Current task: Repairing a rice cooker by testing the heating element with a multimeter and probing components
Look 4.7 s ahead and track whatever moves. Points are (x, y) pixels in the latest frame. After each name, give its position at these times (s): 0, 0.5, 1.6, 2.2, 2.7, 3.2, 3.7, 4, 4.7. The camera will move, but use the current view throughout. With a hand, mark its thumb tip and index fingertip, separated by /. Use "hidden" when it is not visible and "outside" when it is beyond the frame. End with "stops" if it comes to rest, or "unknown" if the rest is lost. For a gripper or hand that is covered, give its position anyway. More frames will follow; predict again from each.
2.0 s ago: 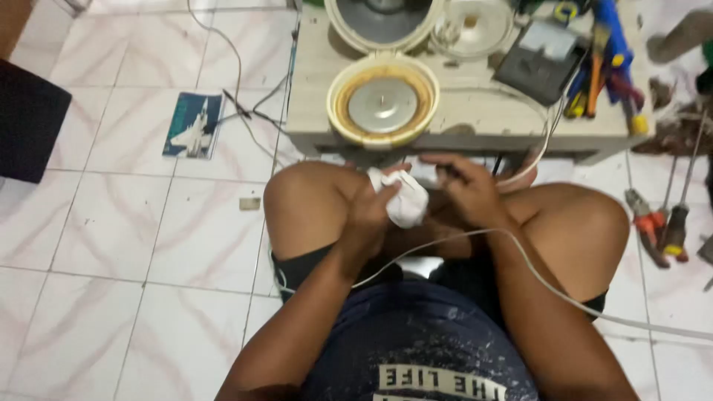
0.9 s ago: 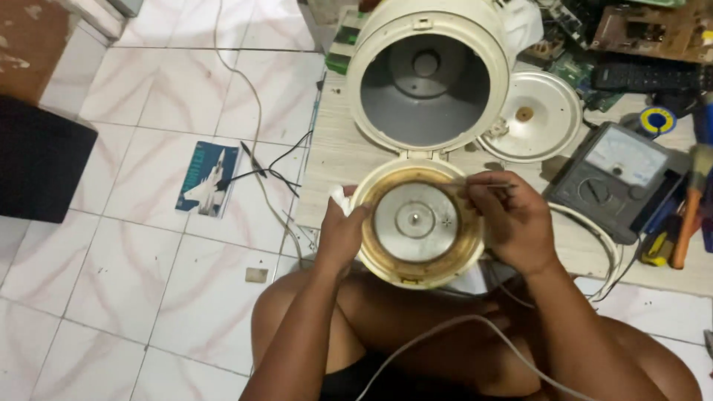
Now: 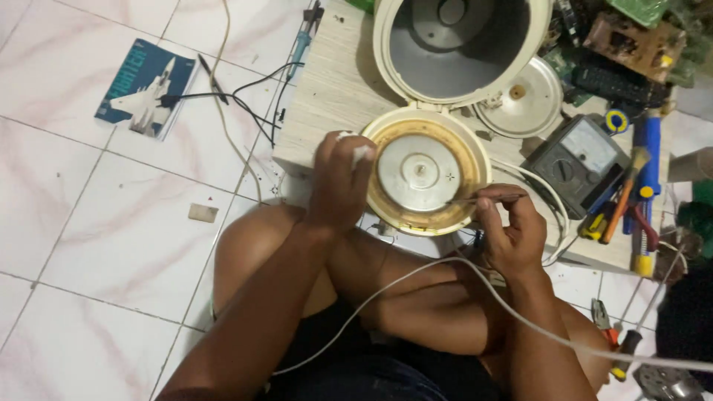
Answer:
crumpled white tissue: (356, 149) (339, 197) (355, 212) stops
thin metal tweezers: (486, 199) (482, 201) (475, 212) (476, 215) (481, 215) (460, 225) (474, 218) (481, 213) (482, 218)
left hand: (370, 152)/(369, 148) (387, 204)/(365, 197) (410, 226)/(365, 199) (416, 236)/(367, 206) stops
right hand: (484, 203)/(484, 196) (471, 204)/(477, 198) (456, 215)/(466, 208) (460, 221)/(471, 214) (466, 221)/(477, 215) (440, 229)/(451, 227) (455, 223)/(466, 220) (463, 219)/(474, 215) (468, 221)/(482, 217)

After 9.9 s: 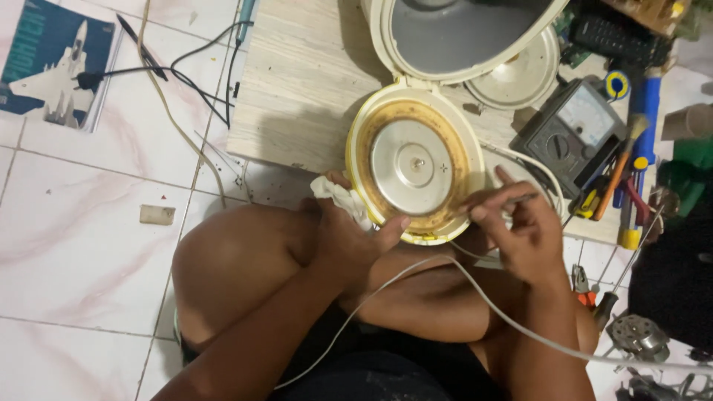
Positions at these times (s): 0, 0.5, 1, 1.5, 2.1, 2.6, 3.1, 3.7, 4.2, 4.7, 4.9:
thin metal tweezers: (496, 204) (500, 196) (507, 190) (507, 183) (494, 179) (484, 194) (466, 200) (492, 178) (465, 133) (476, 124) (475, 122)
left hand: (414, 220)/(353, 184) (415, 219)/(349, 186) (413, 220)/(353, 184) (413, 221)/(355, 186) (412, 215)/(348, 179) (413, 215)/(349, 180) (412, 218)/(351, 183) (412, 218)/(352, 180) (412, 217)/(353, 175) (393, 222)/(366, 164) (396, 220)/(364, 169)
right hand: (475, 212)/(493, 207) (477, 205)/(495, 197) (483, 196)/(504, 190) (484, 183)/(502, 179) (482, 178)/(489, 176) (466, 199)/(476, 192) (442, 202)/(453, 196) (475, 177)/(486, 172) (453, 135)/(463, 132) (458, 123)/(468, 127) (455, 116)/(468, 124)

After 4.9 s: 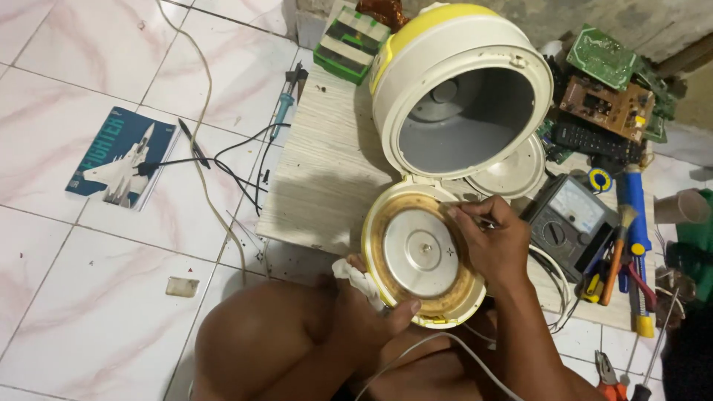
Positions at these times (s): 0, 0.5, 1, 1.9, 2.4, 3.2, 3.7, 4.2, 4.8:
crumpled white tissue: (359, 282) (361, 282) (356, 278) (322, 261) (329, 267) stops
thin metal tweezers: (475, 218) (470, 218) (443, 221) (398, 221) (402, 224) (413, 222) (414, 230) (404, 233) (414, 213)
left hand: (409, 309)/(378, 261) (411, 309)/(377, 259) (407, 307)/(376, 260) (372, 286)/(337, 245) (377, 286)/(345, 252) (373, 288)/(343, 253) (373, 287)/(344, 251) (375, 289)/(348, 253) (373, 288)/(344, 247)
right hand: (456, 213)/(469, 220) (447, 213)/(462, 224) (428, 223)/(439, 226) (392, 233)/(393, 226) (399, 239)/(399, 231) (398, 233)/(403, 229) (398, 244)/(407, 244) (400, 245)/(404, 240) (403, 222)/(404, 215)

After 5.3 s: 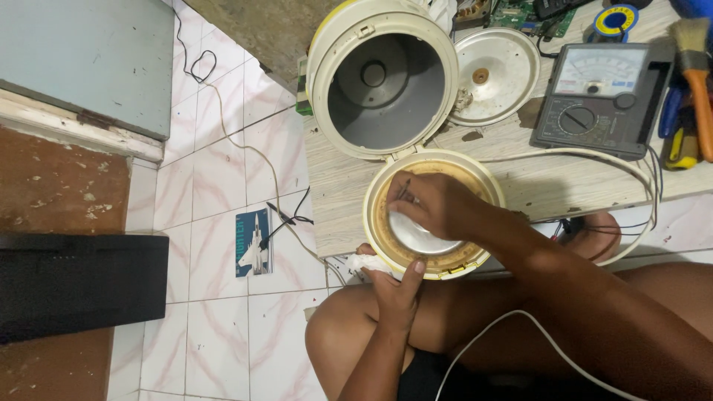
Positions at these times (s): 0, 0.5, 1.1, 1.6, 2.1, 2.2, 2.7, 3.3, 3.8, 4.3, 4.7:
thin metal tweezers: (401, 194) (405, 198) (412, 185) (407, 187) (407, 197) (406, 192) (407, 199) (409, 192) stops
right hand: (395, 211)/(396, 205) (398, 211)/(399, 201) (405, 194)/(405, 188) (400, 198)/(400, 192) (394, 218)/(394, 212) (398, 208)/(398, 203) (399, 222)/(395, 215) (401, 208)/(397, 203) stops

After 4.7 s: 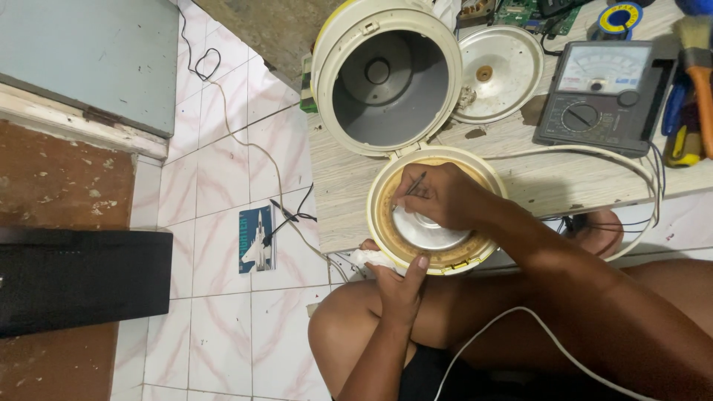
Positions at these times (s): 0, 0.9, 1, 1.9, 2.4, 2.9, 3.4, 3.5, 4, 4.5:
crumpled white tissue: (372, 260) (419, 241) (427, 238) (439, 242) (443, 238) (444, 237) (445, 236) (443, 235) (422, 238) (400, 238)
thin metal tweezers: (413, 186) (458, 168) (467, 166) (478, 170) (483, 187) (483, 192) (484, 192) (479, 189) (458, 184) (441, 182)
left hand: (430, 259)/(387, 247) (468, 244)/(423, 220) (471, 244)/(423, 219) (485, 251)/(431, 224) (498, 234)/(442, 218) (500, 237)/(445, 216) (508, 230)/(448, 211) (506, 233)/(447, 214) (489, 230)/(435, 213) (453, 242)/(408, 228)
right hand: (404, 207)/(404, 198) (443, 183)/(448, 176) (455, 181)/(459, 177) (463, 185)/(467, 180) (471, 211)/(479, 201) (469, 216)/(476, 207) (469, 219)/(472, 212) (466, 213)/(470, 205) (459, 168)/(443, 180) (430, 165)/(419, 178)

